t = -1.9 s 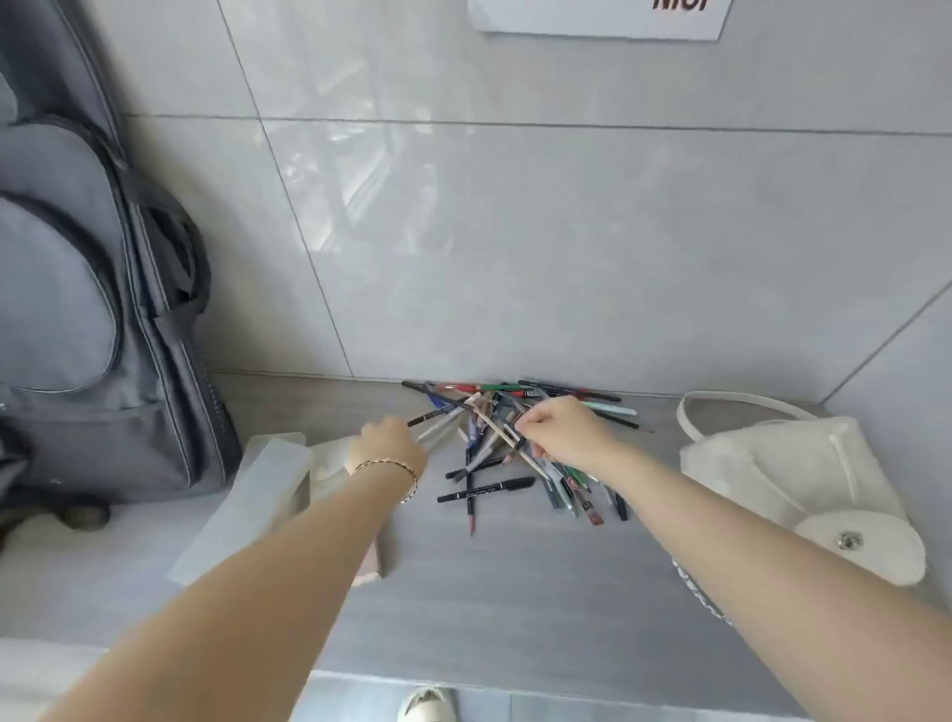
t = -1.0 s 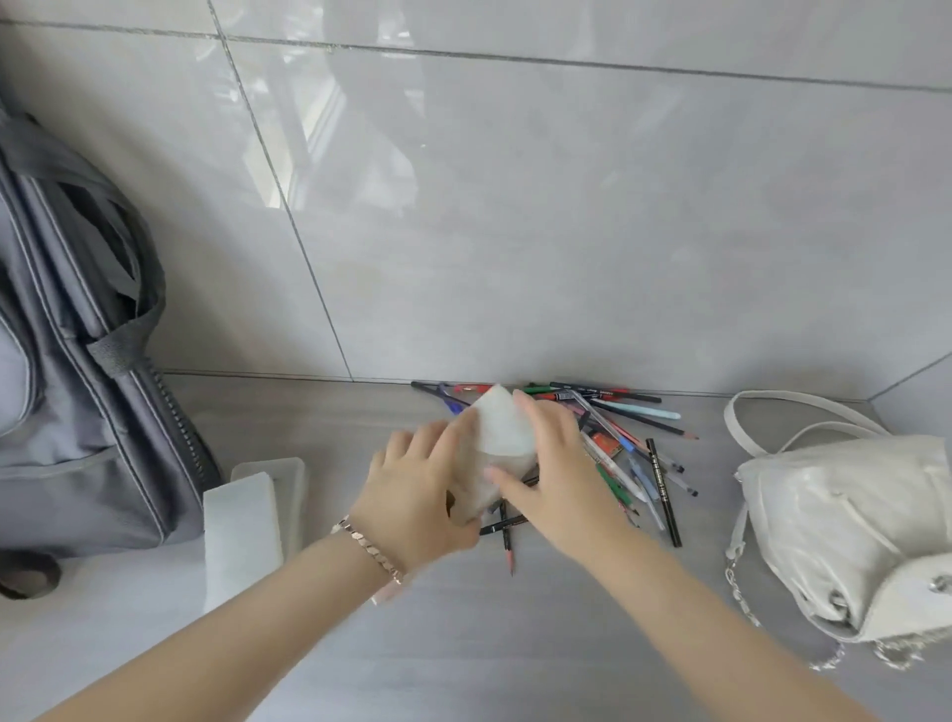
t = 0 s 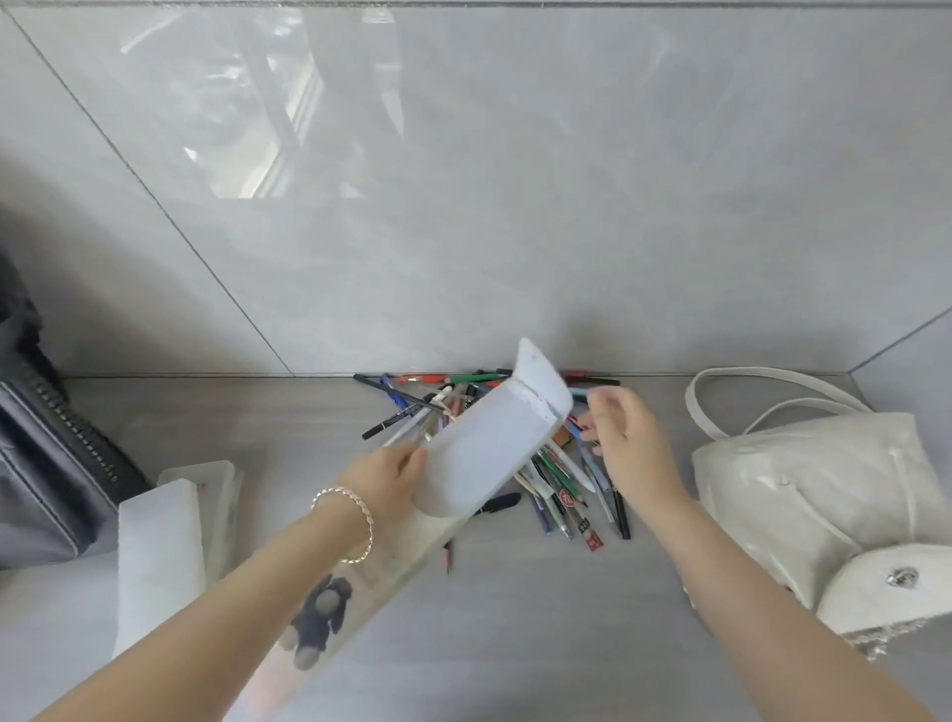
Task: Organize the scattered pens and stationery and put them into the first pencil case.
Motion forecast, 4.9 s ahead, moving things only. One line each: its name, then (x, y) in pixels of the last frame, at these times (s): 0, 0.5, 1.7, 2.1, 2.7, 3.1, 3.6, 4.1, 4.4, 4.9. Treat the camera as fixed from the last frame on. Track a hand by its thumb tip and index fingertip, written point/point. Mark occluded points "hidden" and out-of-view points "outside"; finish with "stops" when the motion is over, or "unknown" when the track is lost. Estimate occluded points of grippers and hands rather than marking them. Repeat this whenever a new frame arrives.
printed pink and white pencil case: (409, 529) (367, 535) (441, 566) (412, 547) (420, 578) (421, 584) (410, 517) (375, 483) (352, 489) (358, 505)
pen refill in red and clear packet: (579, 521) hidden (497, 397) (449, 439) (485, 501) (473, 536) (467, 450) (415, 419) (393, 423) (413, 433)
slim black pen: (617, 506) hidden (508, 477) (512, 465) (527, 494) (470, 517) (457, 448) (407, 415) (383, 417) (399, 433)
left hand: (418, 446)/(409, 481) (371, 451)/(366, 483) (437, 471)/(437, 492) (395, 442)/(403, 464) (422, 478)/(427, 508) (420, 481)/(417, 521) (399, 436)/(406, 469) (351, 417)/(363, 446) (329, 423)/(336, 455) (348, 431)/(360, 453)
right hand: (586, 394)/(582, 401) (583, 480)/(589, 481) (473, 459)/(491, 482) (483, 489)/(482, 503) (516, 462)/(482, 501) (473, 496)/(469, 460) (547, 412)/(539, 403) (557, 401)/(550, 403) (498, 393)/(500, 388) (519, 353)/(521, 323)

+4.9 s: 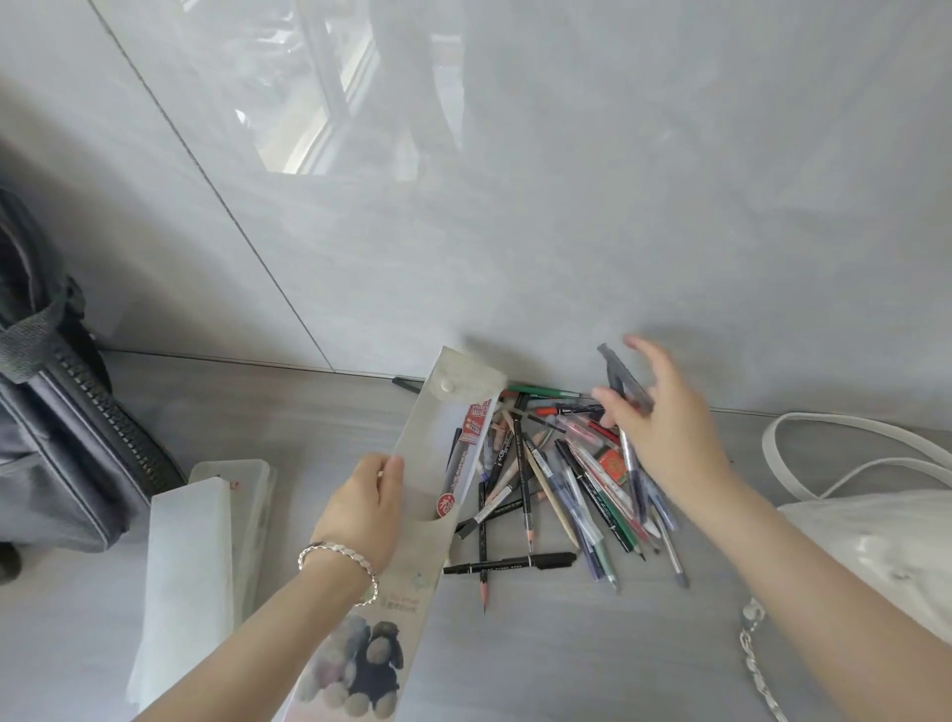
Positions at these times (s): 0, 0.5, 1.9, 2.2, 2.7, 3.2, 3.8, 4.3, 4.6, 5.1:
printed pink and white pencil case: (402, 543) (455, 604) (471, 643) (484, 649) (439, 587) (422, 595) (416, 604) (428, 599) (463, 617) (450, 623)
pen refill in red and clear packet: (461, 459) (511, 545) hidden hidden (512, 493) (493, 504) (487, 512) (506, 503) (500, 500) (491, 494)
slim black pen: (451, 463) hidden hidden hidden (493, 499) (472, 514) (467, 521) (482, 515) hidden hidden
grey-blue pen: (628, 381) (586, 496) (505, 599) (519, 604) (482, 517) (463, 527) (457, 535) (472, 528) hidden hidden
clear pen with blue cap: (631, 466) (570, 550) (556, 552) (564, 535) (477, 504) (457, 519) (451, 528) (466, 519) hidden hidden
white pen and red pen bunch: hidden hidden hidden hidden hidden (599, 477) (614, 553) (617, 533) (637, 460) (475, 552)
left hand: (393, 452)/(404, 476) (453, 497)/(458, 531) (468, 529)/(468, 561) (479, 535)/(480, 573) (430, 479)/(443, 514) (410, 497)/(419, 531) (406, 504)/(413, 541) (420, 496)/(427, 528) (459, 504)/(464, 544) (439, 505)/(433, 555)
right hand: (594, 387)/(599, 353) (520, 492)/(512, 530) (519, 534)/(516, 527) (518, 512)/(573, 470) (620, 467)/(619, 448) (607, 490)/(607, 458) (640, 527)/(619, 534) (602, 527)/(602, 519) (609, 437)/(604, 428) (476, 516)/(470, 500)

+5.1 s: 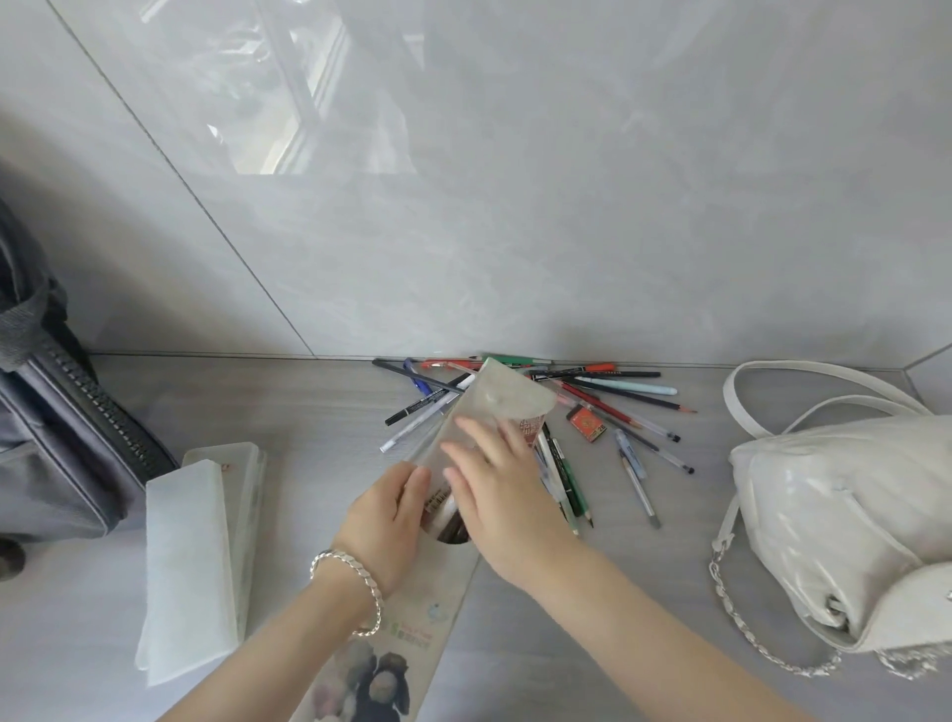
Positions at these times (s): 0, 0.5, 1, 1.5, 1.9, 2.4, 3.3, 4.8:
printed pink and white pencil case: (431, 563) (395, 537) (398, 547) (444, 562) (433, 561) (385, 545) (412, 559) (357, 528)
pen refill in red and clear packet: (465, 449) (457, 445) (464, 461) (457, 459) (452, 458) (445, 456) (486, 470) hidden
white pen and red pen bunch: (451, 499) (419, 461) (423, 473) (424, 473) (424, 473) (425, 472) (460, 492) (389, 429)
black-capped pen and pale pen bunch: hidden (549, 460) (570, 420) (490, 454) (452, 491) (402, 465) (441, 481) (354, 431)
translucent dark blue pen bunch: hidden (543, 475) (543, 475) (547, 474) (550, 474) (554, 474) (559, 437) (369, 436)
left hand: (416, 461)/(412, 503) (372, 449)/(380, 485) (385, 461)/(398, 490) (432, 459)/(432, 502) (414, 462)/(417, 504) (364, 455)/(368, 496) (402, 468)/(410, 494) (323, 425)/(348, 442)
right hand: (448, 464)/(445, 455) (554, 448)/(561, 457) (562, 410)/(570, 415) (466, 457)/(481, 387) (442, 457)/(444, 432) (536, 465)/(553, 447) (556, 481)/(562, 457) (525, 463)/(513, 445)

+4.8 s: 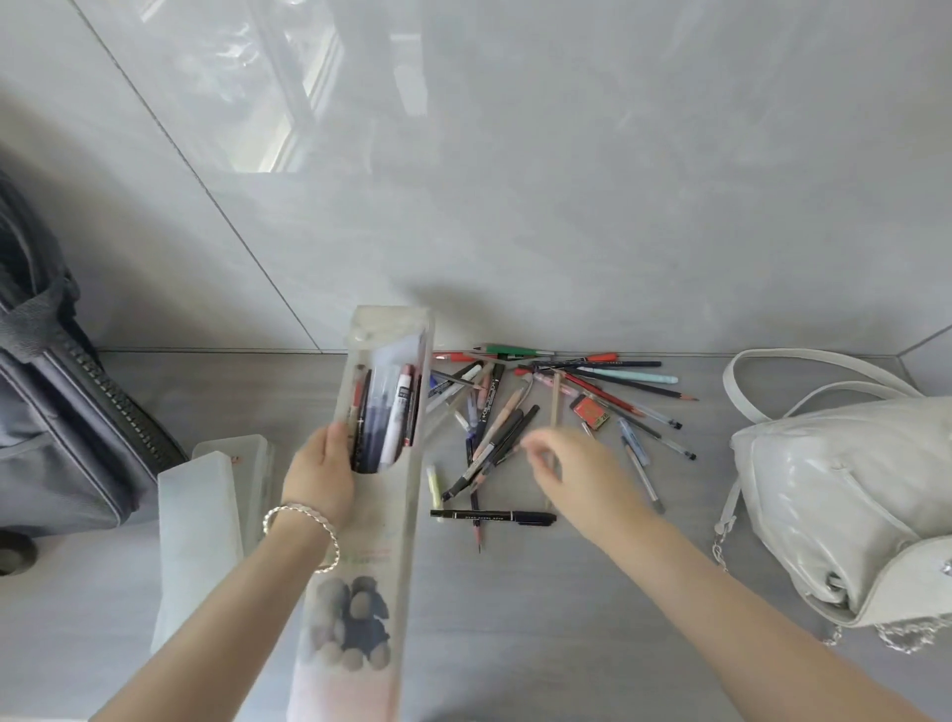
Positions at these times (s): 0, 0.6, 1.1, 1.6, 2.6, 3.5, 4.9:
printed pink and white pencil case: (367, 514) (351, 540) (364, 527) (375, 540) (448, 551) (369, 497) (443, 544)
white pen and red pen bunch: (397, 417) (392, 463) (404, 448) (414, 469) hidden (412, 421) (501, 475)
black-capped pen and pale pen bunch: (363, 420) (358, 457) (371, 444) (383, 458) hidden hidden hidden
translucent dark blue pen bunch: (378, 424) (376, 464) (387, 447) (398, 465) hidden (399, 425) (484, 478)
black marker with white lettering: (494, 517) (549, 455) (498, 420) (540, 459) (486, 445) (382, 420) (471, 465)
thick dark grey marker: (491, 451) (491, 451) (491, 451) (550, 480) (472, 434) (370, 407) (459, 449)
peach pen with clear cap: (501, 421) (501, 421) (501, 421) (501, 421) hidden (500, 420) (562, 416)
black pen with white markings: (489, 399) (489, 399) (489, 399) (489, 399) (489, 399) (489, 399) (541, 420)
left hand: (333, 414)/(357, 431) (329, 451)/(343, 487) (343, 436)/(354, 474) (357, 451)/(364, 493) (431, 442)/(437, 480) (344, 410)/(357, 445) (431, 443)/(437, 482)
right hand: (530, 448)/(518, 431) (547, 466)/(544, 454) (486, 421)/(490, 428) (536, 446)/(562, 413) (450, 428)/(478, 370) (523, 391)/(522, 389) (526, 401)/(557, 317)

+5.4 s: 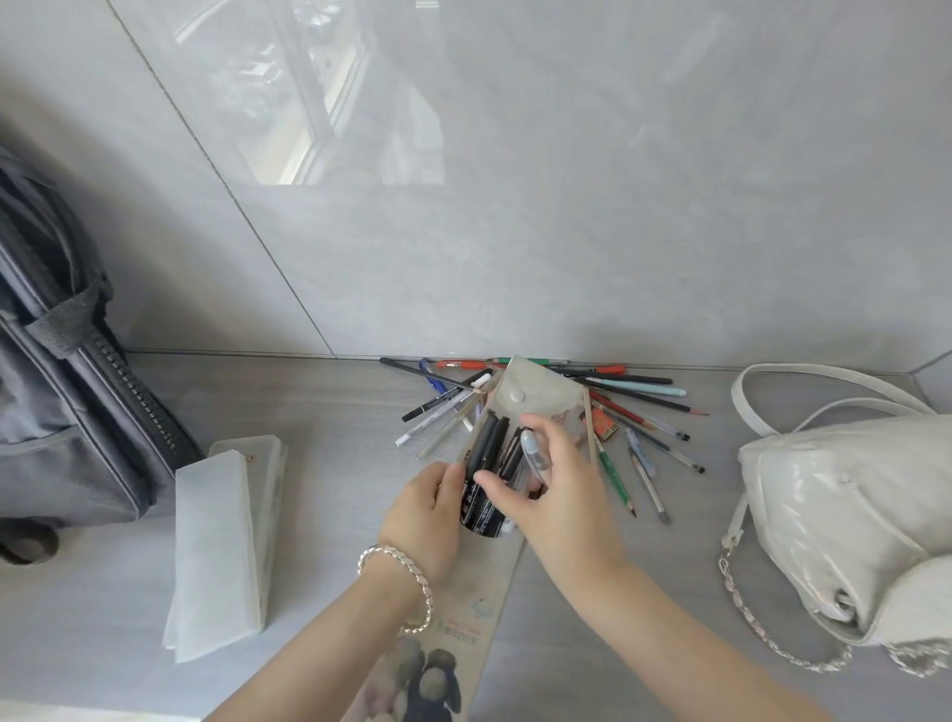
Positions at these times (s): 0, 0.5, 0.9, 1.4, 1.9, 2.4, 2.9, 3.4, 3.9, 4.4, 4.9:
printed pink and white pencil case: (470, 563) (474, 573) (452, 578) (461, 582) (457, 591) (462, 583) (458, 574) (485, 566) (525, 503) (522, 489) (522, 487)
black marker with white lettering: (491, 479) (492, 492) (476, 494) (485, 494) (487, 492) (488, 504) (488, 497) (507, 488) hidden hidden hidden
peach pen with clear cap: (528, 469) (534, 474) (521, 496) (510, 514) (506, 533) (506, 526) (506, 507) (523, 505) (581, 479) (591, 469) hidden
black pen with white markings: (503, 484) (504, 495) (490, 499) (495, 505) (495, 520) (496, 512) (497, 504) (516, 495) hidden hidden hidden
left hand: (454, 454)/(453, 499) (457, 462)/(457, 506) (442, 463)/(440, 509) (446, 465)/(448, 513) (484, 492)/(464, 505) (447, 459)/(452, 511) (445, 457)/(445, 511) (480, 440)/(476, 494) (468, 606)/(419, 487) (445, 558)/(421, 465) (446, 559)/(428, 464)
right hand: (472, 474)/(505, 419) (564, 402)/(556, 376) (527, 467)/(541, 422) (520, 479)/(520, 425) (514, 450)/(501, 420) (524, 449)/(531, 457) (527, 490)/(526, 422) (515, 444)/(515, 431) (592, 421)/(598, 425) (604, 400)/(625, 397) (590, 413)/(628, 419)

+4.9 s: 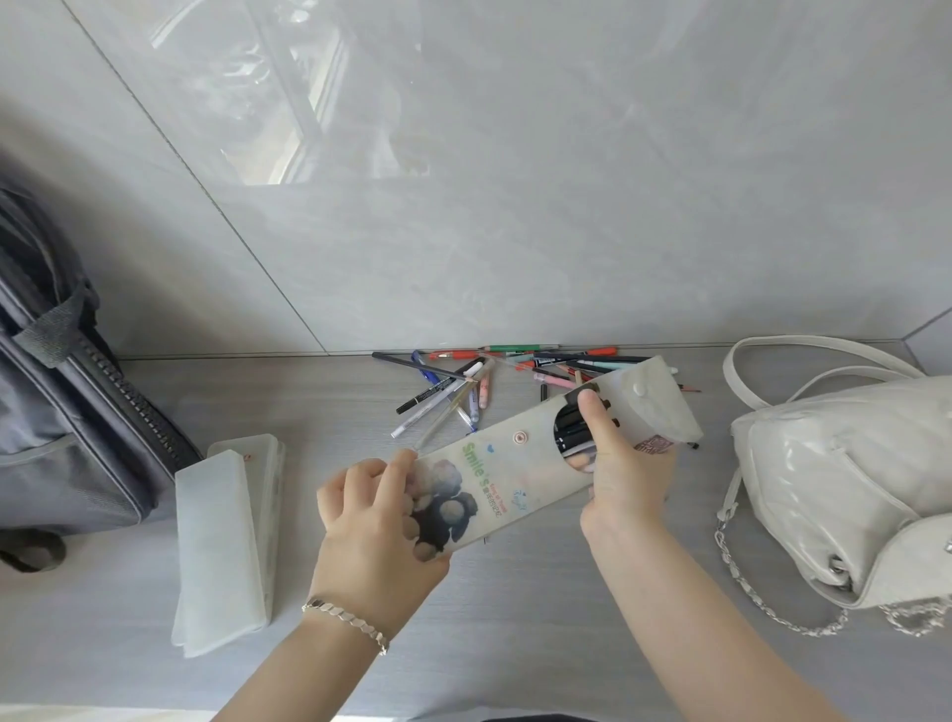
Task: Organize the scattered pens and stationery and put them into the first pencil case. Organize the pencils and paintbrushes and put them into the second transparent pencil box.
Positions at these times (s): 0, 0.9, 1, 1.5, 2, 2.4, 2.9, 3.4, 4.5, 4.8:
printed pink and white pencil case: (513, 469) (462, 481) (452, 483) (468, 511) (482, 507) (496, 508) (456, 504) (318, 487) stops
plain frosted transparent pencil box: (220, 552) (220, 552) (220, 552) (220, 552) (220, 552) (220, 552) (220, 552) (220, 552) (507, 536) (440, 513)
left hand: (442, 543)/(418, 451) (425, 523)/(413, 432) (409, 526)/(407, 432) (419, 528)/(437, 452) (432, 500)/(457, 440) (416, 487)/(462, 450) (447, 561)/(427, 468) (363, 511)/(298, 499) (510, 506)/(509, 443) (431, 460)/(440, 438)
right hand: (576, 393)/(617, 397) (528, 467)/(523, 406) (524, 512)/(523, 424) (536, 514)/(527, 496) (569, 501)/(566, 492) (544, 543)/(556, 467) (495, 468)/(502, 410) (481, 484)/(470, 469) (554, 417)/(515, 408) (539, 408)/(528, 422)

